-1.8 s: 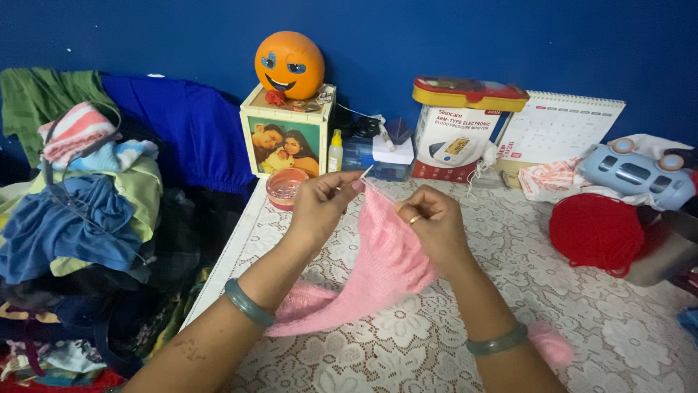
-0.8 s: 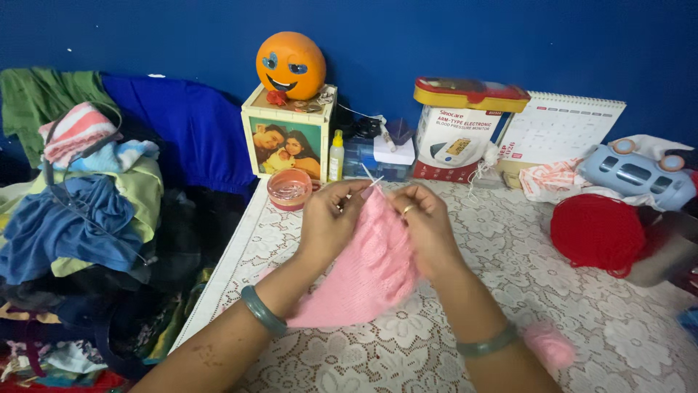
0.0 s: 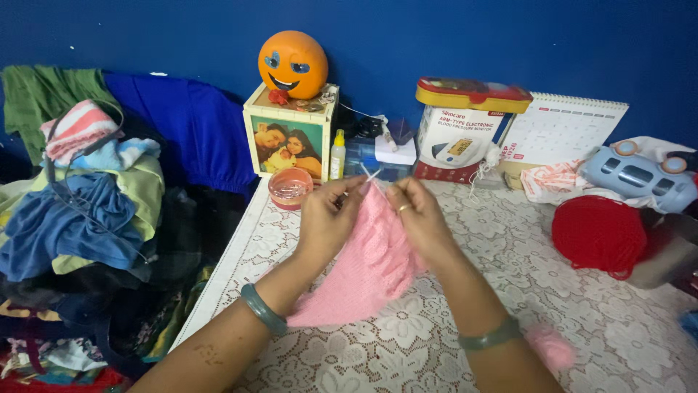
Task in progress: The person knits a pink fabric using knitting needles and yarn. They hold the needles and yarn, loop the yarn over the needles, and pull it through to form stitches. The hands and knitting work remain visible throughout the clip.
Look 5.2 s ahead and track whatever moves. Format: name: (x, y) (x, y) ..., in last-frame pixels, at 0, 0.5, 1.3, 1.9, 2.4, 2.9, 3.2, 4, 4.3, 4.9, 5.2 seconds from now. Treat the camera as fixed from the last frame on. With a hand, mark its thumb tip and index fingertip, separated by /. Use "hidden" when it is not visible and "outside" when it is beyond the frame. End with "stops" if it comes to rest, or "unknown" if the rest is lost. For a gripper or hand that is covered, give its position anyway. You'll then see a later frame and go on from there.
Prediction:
pink knitted fabric: (365, 265) (371, 261) (371, 267) (378, 266) (367, 267) (370, 266) (370, 266) (369, 264) (365, 262) (379, 266) (385, 268)
left hand: (361, 190)/(362, 178) (350, 183)/(354, 173) (370, 193)/(370, 187) (358, 180)/(367, 170) (358, 181)/(363, 171) (364, 195)/(370, 181) (368, 194)/(373, 181) (362, 190)/(367, 177) (357, 185)/(354, 161) (346, 182)/(353, 171) (360, 184)/(362, 183)
right hand: (390, 188)/(387, 199) (387, 199)/(392, 205) (390, 198)/(383, 180) (395, 206)/(387, 195) (390, 200)/(384, 200) (406, 174)/(398, 180) (392, 149)/(386, 149) (393, 191)/(389, 191) (386, 190)/(384, 195) (391, 199)/(394, 200) (395, 201)/(397, 202)

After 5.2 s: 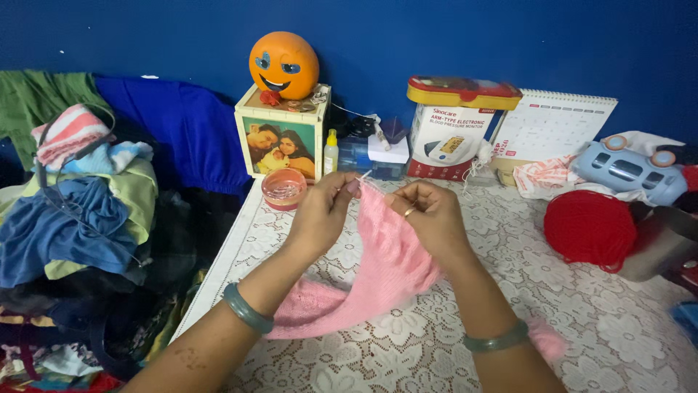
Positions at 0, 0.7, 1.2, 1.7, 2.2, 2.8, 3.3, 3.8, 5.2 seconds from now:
pink knitted fabric: (382, 267) (378, 272) (388, 254) (390, 239) (387, 239) (390, 240) (387, 242) (364, 240) (358, 248)
knitting needle: (362, 177) (353, 194) (359, 219) (354, 217) (257, 229) (314, 240) (306, 236) (359, 214) (385, 197)
knitting needle: (382, 192) (388, 185) (435, 186) (456, 245) (465, 252) (452, 252) (434, 242) (386, 199) (385, 203)
left hand: (355, 184)/(358, 183) (374, 197)/(362, 207) (384, 235)/(373, 237) (375, 240)/(367, 225) (325, 227)/(322, 210) (385, 262)/(386, 241) (379, 238)/(380, 225) (371, 222)/(369, 208) (375, 218)/(364, 217)
right hand: (391, 200)/(393, 202) (397, 192)/(398, 196) (427, 181)/(425, 177) (445, 184)/(441, 184) (456, 205)/(456, 217) (446, 208)/(445, 219) (436, 199)/(431, 204) (420, 203)/(416, 211) (429, 180)/(425, 179)

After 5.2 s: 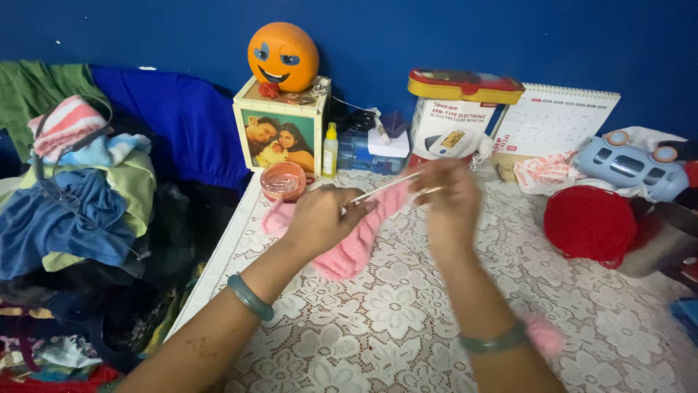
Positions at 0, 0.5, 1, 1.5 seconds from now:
pink knitted fabric: (354, 238) (346, 221) (349, 220) (343, 244)
knitting needle: (382, 188) (489, 203) (441, 178) (417, 185)
knitting needle: (382, 193) (374, 178) (375, 182) (374, 187)
left hand: (372, 208)/(361, 208) (352, 192)/(356, 185) (352, 194)/(362, 183) (374, 190)/(373, 174)
right hand: (426, 170)/(422, 170) (543, 139)/(520, 144) (415, 175)/(412, 182) (392, 186)/(389, 189)

